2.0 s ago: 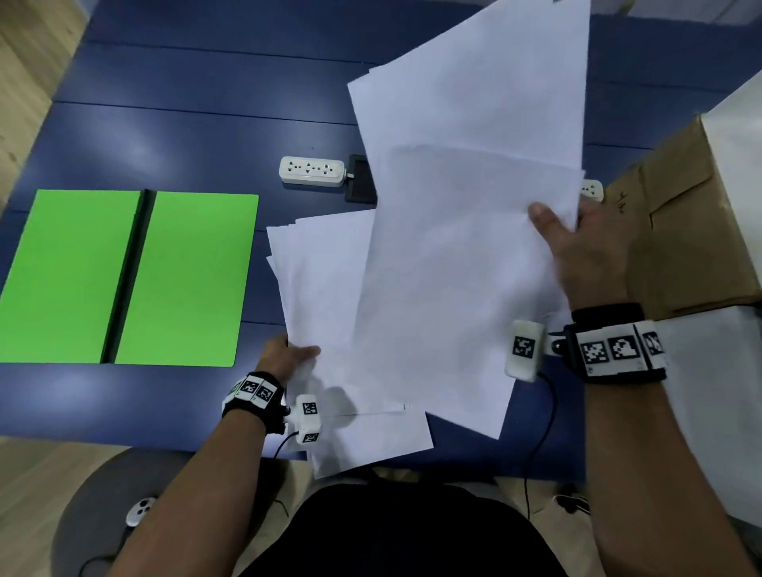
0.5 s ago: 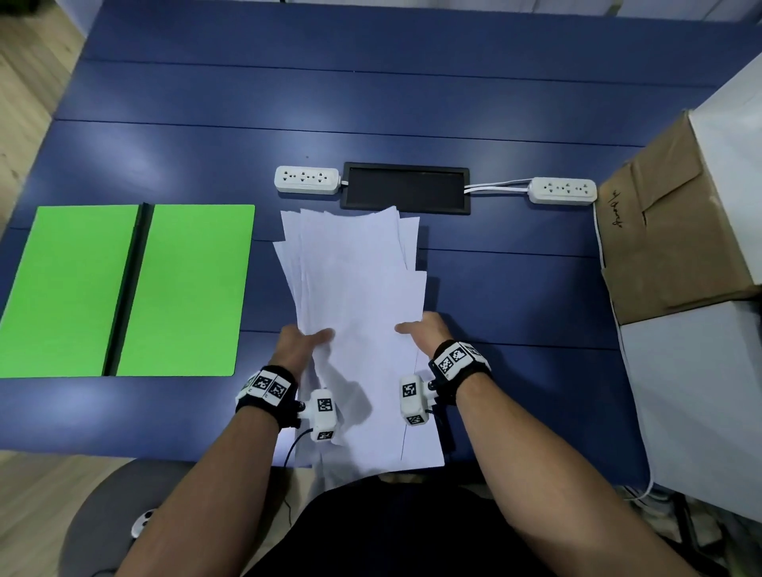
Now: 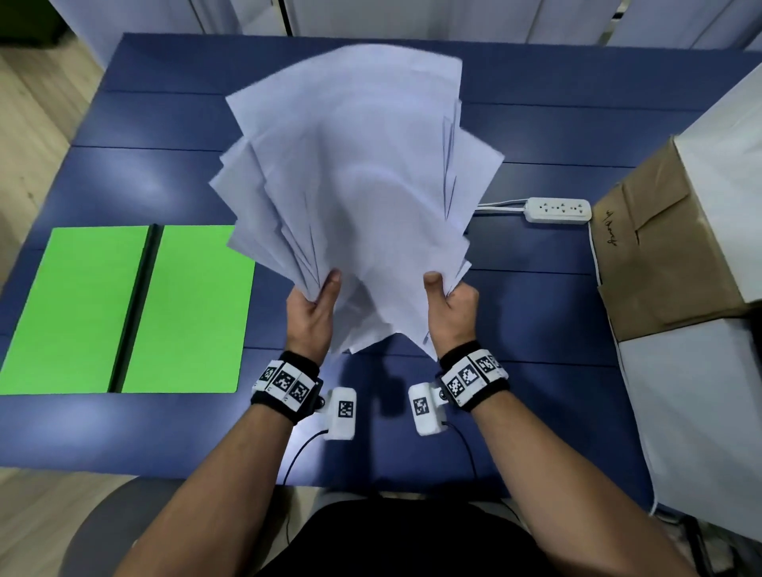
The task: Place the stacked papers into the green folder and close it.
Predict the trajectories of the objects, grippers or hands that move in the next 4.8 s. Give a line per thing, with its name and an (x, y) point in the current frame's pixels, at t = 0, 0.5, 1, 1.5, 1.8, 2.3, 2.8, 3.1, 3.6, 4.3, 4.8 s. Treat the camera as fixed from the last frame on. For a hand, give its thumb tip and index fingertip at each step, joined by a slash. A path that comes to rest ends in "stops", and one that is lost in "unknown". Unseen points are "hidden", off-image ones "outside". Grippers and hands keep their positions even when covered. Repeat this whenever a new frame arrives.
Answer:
stack of white papers: (363, 196) (406, 203) (395, 233) (396, 216) (382, 208) (383, 221) (375, 224) (376, 224) (373, 231) (376, 243) (374, 244)
left hand: (333, 276)/(332, 262) (352, 282)/(354, 260) (358, 291)/(354, 264) (355, 264)/(347, 236) (344, 254)/(345, 235) (345, 265)/(335, 240) (345, 273)/(330, 245) (346, 279)/(331, 247) (344, 282)/(334, 250) (345, 276)/(340, 252) (340, 272)/(335, 256)
right hand: (434, 266)/(429, 299) (424, 281)/(426, 270) (428, 276)/(439, 259) (424, 259)/(432, 240) (424, 242)/(430, 235) (454, 203)/(452, 195) (472, 158)/(461, 160) (455, 187)/(458, 174) (460, 159)/(463, 159) (425, 190)/(457, 162) (407, 268)/(437, 230)

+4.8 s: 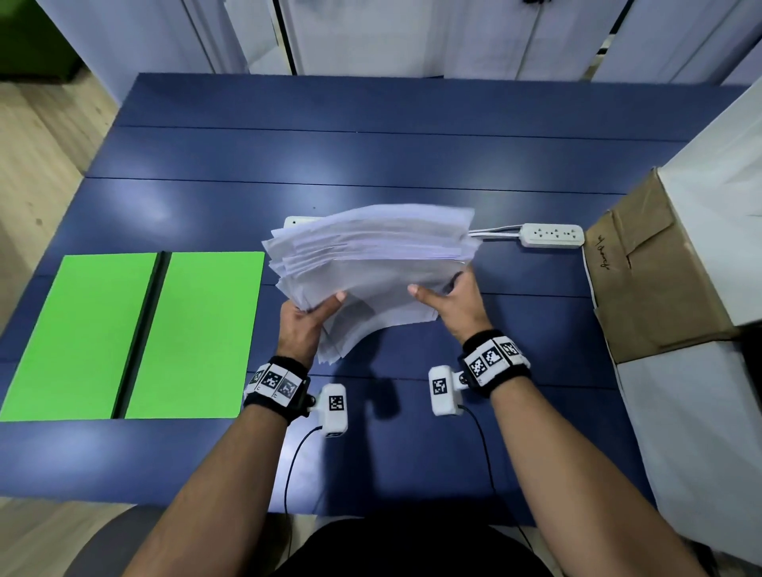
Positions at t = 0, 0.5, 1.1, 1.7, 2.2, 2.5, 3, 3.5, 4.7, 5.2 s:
stack of white papers: (375, 271) (374, 281) (381, 291) (383, 297) (384, 296) (384, 294) (390, 292) (389, 292) (382, 299) (382, 311)
left hand: (343, 298)/(338, 283) (349, 314)/(339, 288) (303, 249)/(313, 290) (315, 256)/(316, 282) (319, 263)/(318, 289) (322, 265)/(308, 300) (353, 294)/(345, 277) (348, 305)/(342, 280) (342, 298)/(336, 281) (352, 315)/(344, 297)
right hand: (408, 294)/(435, 258) (409, 300)/(428, 276) (424, 288)/(430, 272) (441, 262)/(442, 262) (450, 259)/(452, 257) (446, 248)/(449, 252) (463, 243)/(459, 252) (452, 246)/(458, 248) (433, 273)/(455, 236) (413, 309)/(434, 271)

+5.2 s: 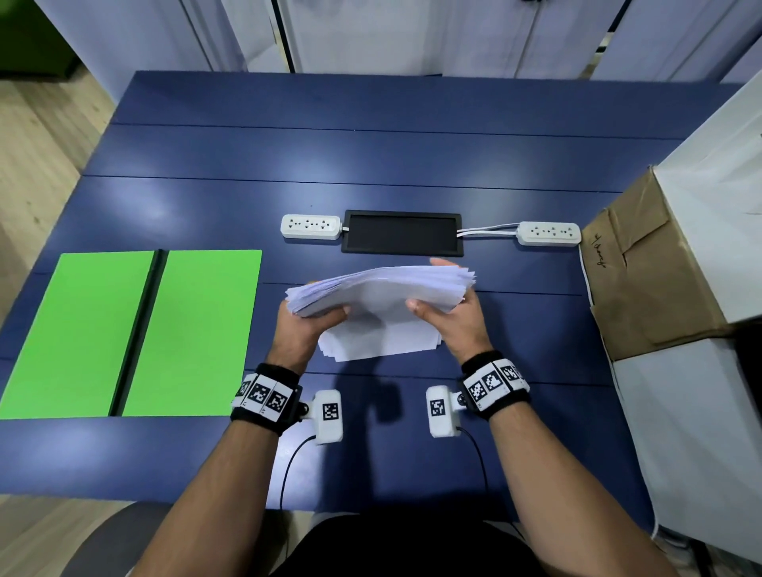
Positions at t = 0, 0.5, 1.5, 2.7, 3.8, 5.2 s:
stack of white papers: (379, 309) (389, 290) (395, 297) (399, 307) (395, 310) (387, 328)
left hand: (348, 313)/(341, 295) (356, 301)/(354, 282) (395, 266)/(400, 262) (344, 345)/(329, 326) (329, 329)/(319, 315) (334, 351)/(332, 332)
right hand: (410, 307)/(430, 269) (420, 300)/(422, 291) (414, 309)/(430, 290) (441, 342)/(449, 320) (460, 325)/(467, 297) (461, 343)/(463, 326)

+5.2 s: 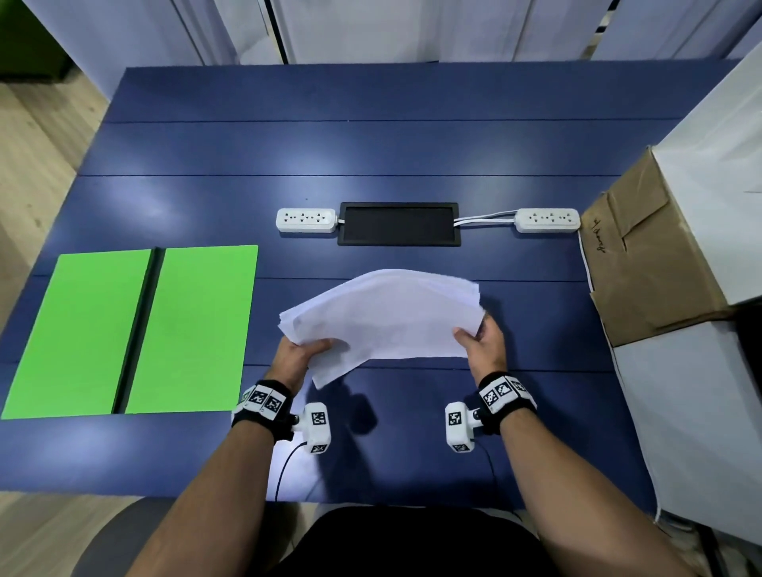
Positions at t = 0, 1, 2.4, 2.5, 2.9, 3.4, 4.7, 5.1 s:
stack of white papers: (383, 319) (392, 297) (387, 306) (385, 313) (390, 322) (398, 310) stops
left hand: (331, 344)/(328, 325) (331, 312)/(320, 307) (310, 316)/(307, 306) (321, 328)/(310, 313) (324, 355)/(322, 334) (333, 335)/(332, 316) (372, 307)/(345, 253) (393, 286)/(396, 282)
right hand: (458, 333)/(460, 316) (461, 286)/(465, 291) (464, 298)/(472, 293) (462, 311)/(469, 295) (448, 325)/(454, 309) (453, 315)/(461, 299) (458, 325)/(459, 309) (464, 311)/(468, 290)

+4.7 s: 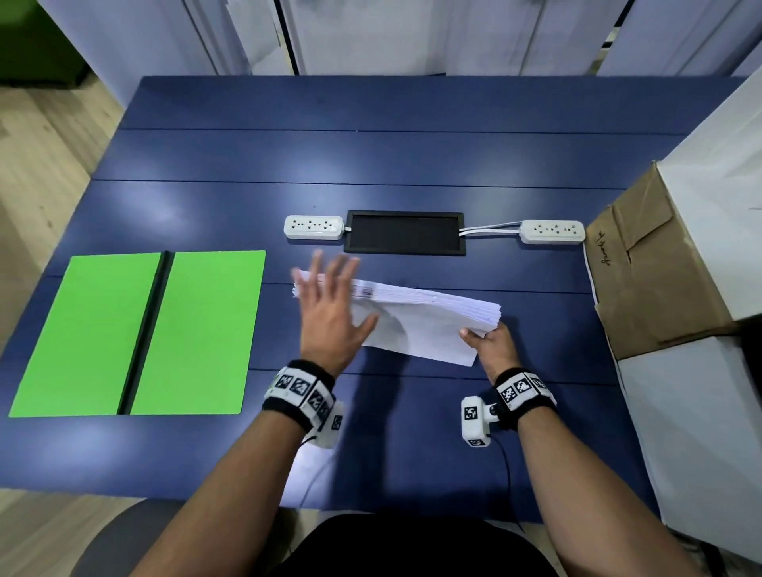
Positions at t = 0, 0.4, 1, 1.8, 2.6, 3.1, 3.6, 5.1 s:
stack of white papers: (399, 319) (399, 321) (395, 301) (415, 309) (414, 309) (415, 312) (414, 305) (409, 305)
left hand: (378, 315)/(352, 260) (398, 294)/(401, 290) (364, 317)/(353, 296) (377, 294)/(364, 281) (354, 281)/(364, 288) (386, 310)/(351, 277) (380, 328)/(377, 309) (379, 322)/(372, 304)
right hand: (462, 334)/(463, 318) (469, 320)/(473, 299) (430, 304)/(441, 287) (462, 283)/(471, 271) (486, 278)/(478, 269) (459, 290)/(473, 277) (437, 317)/(453, 299) (439, 319)/(448, 303)

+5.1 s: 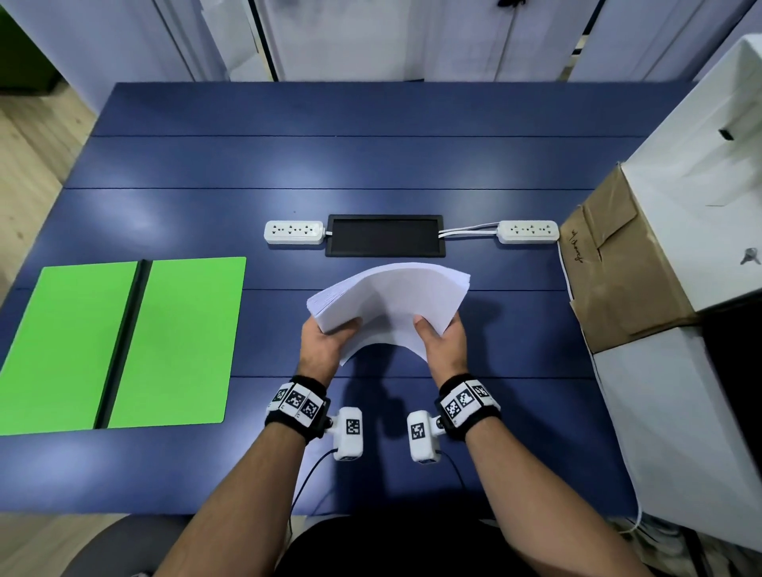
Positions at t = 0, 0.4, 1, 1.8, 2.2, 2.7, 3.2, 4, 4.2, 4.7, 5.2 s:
stack of white papers: (389, 307) (376, 319) (361, 366) (422, 377) (445, 385) (396, 377) (384, 380) (387, 383) (387, 383) hidden hidden
green folder: (123, 344) (123, 344) (123, 344) (240, 371) (278, 374) (330, 385) (329, 383) (330, 385) (330, 386) (392, 383) (385, 382)
left hand: (359, 325)/(352, 307) (350, 336)/(346, 324) (294, 341)/(299, 346) (329, 431)/(336, 390) (258, 409)/(253, 365) (322, 431)/(311, 387) (322, 431)/(308, 390) (217, 421)/(200, 434) (223, 404)/(244, 416) (393, 414)/(395, 404) (358, 411)/(319, 406)
right hand: (418, 320)/(427, 304) (415, 330)/(418, 310) (392, 374)/(396, 355) (444, 390)/(449, 373) (467, 398)/(472, 382) (417, 390)/(421, 375) (407, 391)/(414, 379) (445, 397)/(441, 399) (450, 388)/(445, 398) (455, 386)/(446, 396) (436, 400)/(439, 397)

